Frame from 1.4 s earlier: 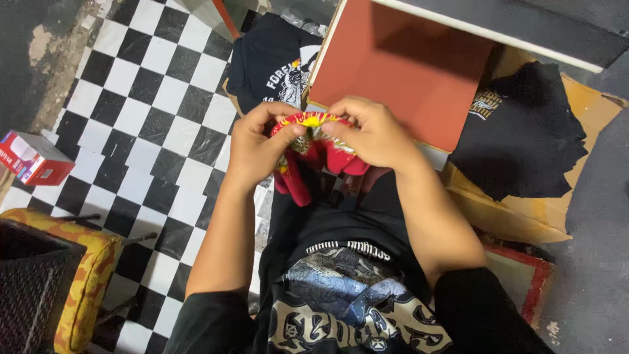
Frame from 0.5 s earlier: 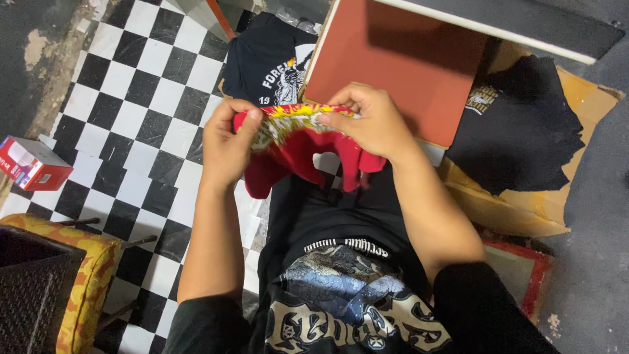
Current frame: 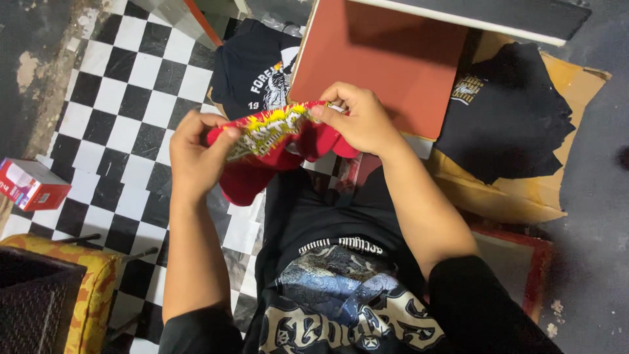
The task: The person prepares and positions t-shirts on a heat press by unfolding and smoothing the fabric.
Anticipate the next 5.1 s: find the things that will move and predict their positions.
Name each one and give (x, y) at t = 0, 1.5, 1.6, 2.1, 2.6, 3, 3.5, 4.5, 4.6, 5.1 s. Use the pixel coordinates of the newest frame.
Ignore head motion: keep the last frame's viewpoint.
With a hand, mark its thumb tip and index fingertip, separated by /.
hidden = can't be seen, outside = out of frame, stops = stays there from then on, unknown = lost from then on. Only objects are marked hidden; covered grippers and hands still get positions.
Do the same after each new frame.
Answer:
red shirt with yellow and white print: (275, 140) (402, 164) (412, 166) (426, 170) (411, 164) (339, 144) (324, 147) (334, 167) (340, 173) (326, 170)
left hand: (241, 131)/(227, 129) (404, 152)/(397, 145) (406, 143)/(406, 142) (426, 143)/(421, 141) (402, 137)/(401, 132) (307, 103)/(309, 103) (295, 123)/(290, 124) (312, 155)/(312, 150) (316, 150)/(319, 145) (305, 163)/(307, 153)
right hand: (313, 112)/(317, 109) (418, 136)/(419, 135) (427, 136)/(430, 132) (442, 147)/(444, 144) (423, 141)/(432, 143) (380, 142)/(387, 139) (359, 133)/(361, 125) (365, 188)/(363, 180) (365, 183)/(358, 174) (357, 160)/(355, 144)

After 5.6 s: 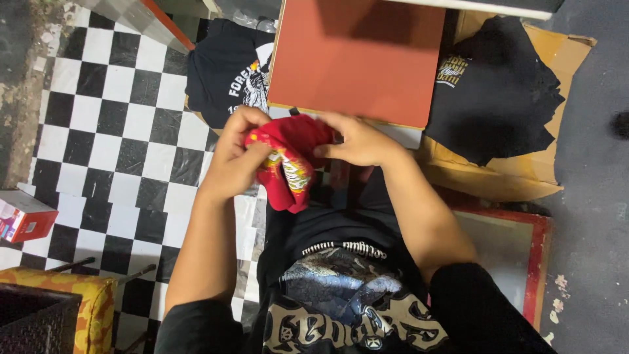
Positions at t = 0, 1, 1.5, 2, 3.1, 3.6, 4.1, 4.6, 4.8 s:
red shirt with yellow and white print: (290, 157) (253, 137) (243, 135) (278, 132) (256, 120) (255, 117) (244, 136) (261, 130) (254, 146)
left hand: (274, 142)/(270, 132) (212, 118)/(215, 100) (212, 124)/(194, 114) (278, 150)/(288, 150) (234, 134)/(237, 124) (127, 161)/(139, 164) (236, 121)/(222, 118) (238, 136)/(234, 135) (232, 126)/(233, 126)
right hand: (314, 154)/(310, 117) (325, 153)/(316, 125) (294, 121)/(288, 112) (293, 97)/(276, 85) (264, 110)/(246, 86) (300, 69)/(297, 60) (241, 107)/(241, 87) (282, 89)/(279, 77) (264, 111)/(271, 116)

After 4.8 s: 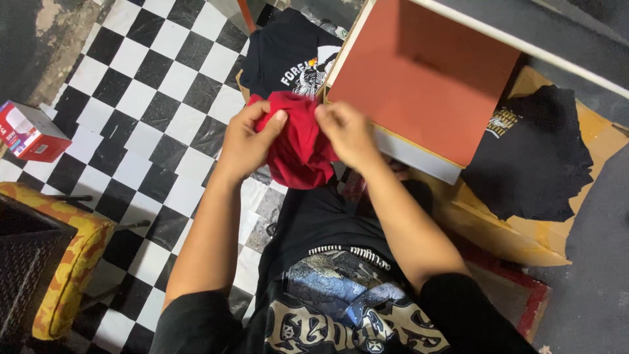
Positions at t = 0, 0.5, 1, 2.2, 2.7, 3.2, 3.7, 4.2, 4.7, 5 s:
red shirt with yellow and white print: (298, 141) (281, 115) (281, 126) (271, 125) (289, 120) (289, 117) (287, 120) (300, 120) (313, 114) (310, 112)
left hand: (285, 117)/(284, 117) (160, 119)/(157, 104) (176, 125)/(183, 132) (137, 118)/(122, 102) (169, 126)/(160, 109) (151, 123)/(139, 109) (150, 122)/(136, 112) (171, 130)/(162, 118) (154, 95)/(149, 92) (156, 68)/(145, 70)
right hand: (318, 111)/(320, 117) (390, 67)/(382, 62) (354, 103)/(355, 94) (384, 80)/(378, 69) (384, 97)/(389, 66) (394, 88)/(415, 60) (396, 85)/(401, 70) (405, 97)/(407, 77) (415, 105)/(421, 101) (446, 101)/(455, 100)

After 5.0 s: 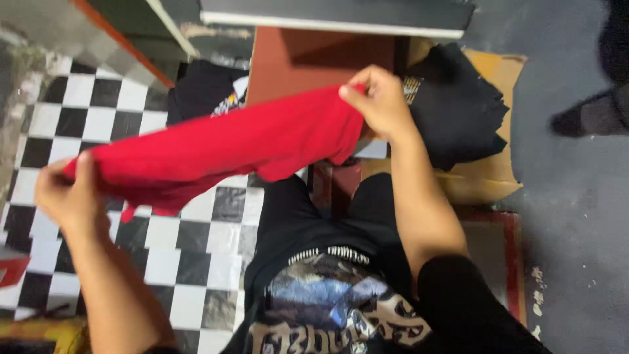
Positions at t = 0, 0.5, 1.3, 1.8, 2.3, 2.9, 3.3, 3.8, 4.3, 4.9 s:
red shirt with yellow and white print: (231, 146) (286, 169) (310, 149) (307, 146) (334, 161) (441, 115) (438, 106) (430, 132) stops
left hand: (84, 157)/(75, 163) (270, 127)/(264, 121) (275, 145)/(259, 92) (273, 126)/(271, 119) (345, 144)/(345, 131) (486, 70)/(495, 66) (393, 144)/(406, 118) (330, 158)/(330, 154) (250, 167)/(245, 156) (179, 213)/(171, 205)
right hand: (345, 93)/(352, 90) (272, 122)/(269, 113) (333, 126)/(329, 108) (378, 135)/(367, 117) (404, 173)/(405, 162) (542, 115)/(540, 110) (438, 177)/(445, 155) (373, 157)/(376, 143) (308, 147)/(306, 133) (210, 188)/(204, 176)

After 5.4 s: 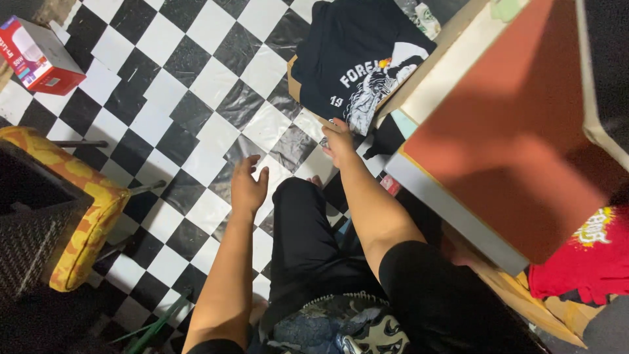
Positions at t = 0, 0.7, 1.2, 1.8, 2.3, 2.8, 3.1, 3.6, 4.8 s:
black shirt with white lettering and figure print: (362, 61) (348, 66) (334, 63) (262, 146) (290, 212) (330, 233) (291, 203) (267, 157) (412, 223)
left hand: (267, 170)/(260, 158) (268, 164)/(267, 156) (296, 147)/(280, 118) (227, 161)/(231, 151) (267, 243)/(265, 239) (319, 265)/(309, 252) (188, 220)/(178, 178) (148, 203)/(145, 175) (426, 300)/(431, 271)
right hand: (323, 125)/(335, 119) (335, 116)/(335, 114) (325, 89)/(324, 80) (293, 164)/(287, 142) (295, 229)/(300, 213) (317, 254)/(321, 241) (315, 268)/(322, 247) (325, 220)/(328, 209) (461, 250)/(480, 225)

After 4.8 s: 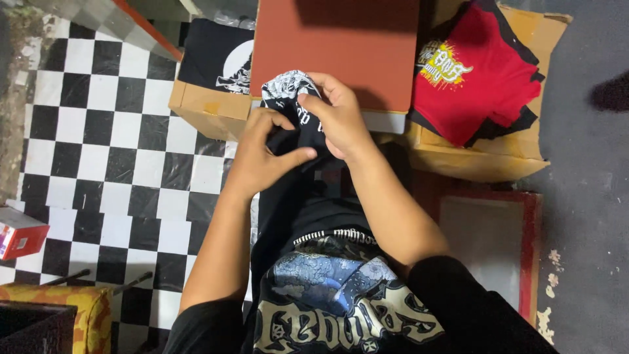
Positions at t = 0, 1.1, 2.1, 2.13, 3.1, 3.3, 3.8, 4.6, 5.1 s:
black shirt with white lettering and figure print: (292, 123) (308, 156) (349, 142) (350, 140) (362, 140) (365, 141) (361, 141) (357, 140) (335, 136)
left hand: (313, 155)/(291, 127) (299, 137)/(291, 149) (341, 132)/(348, 123) (341, 132)/(348, 125) (356, 118)/(348, 128) (369, 126)/(345, 129) (353, 114)/(348, 112) (342, 122)/(336, 117) (308, 92)/(304, 92)
right hand: (296, 98)/(297, 75) (315, 140)/(311, 125) (356, 134)/(364, 110) (356, 132)/(363, 112) (359, 123)/(371, 111) (376, 117)/(381, 106) (372, 115)/(376, 110) (374, 117)/(381, 95) (373, 121)/(370, 103)

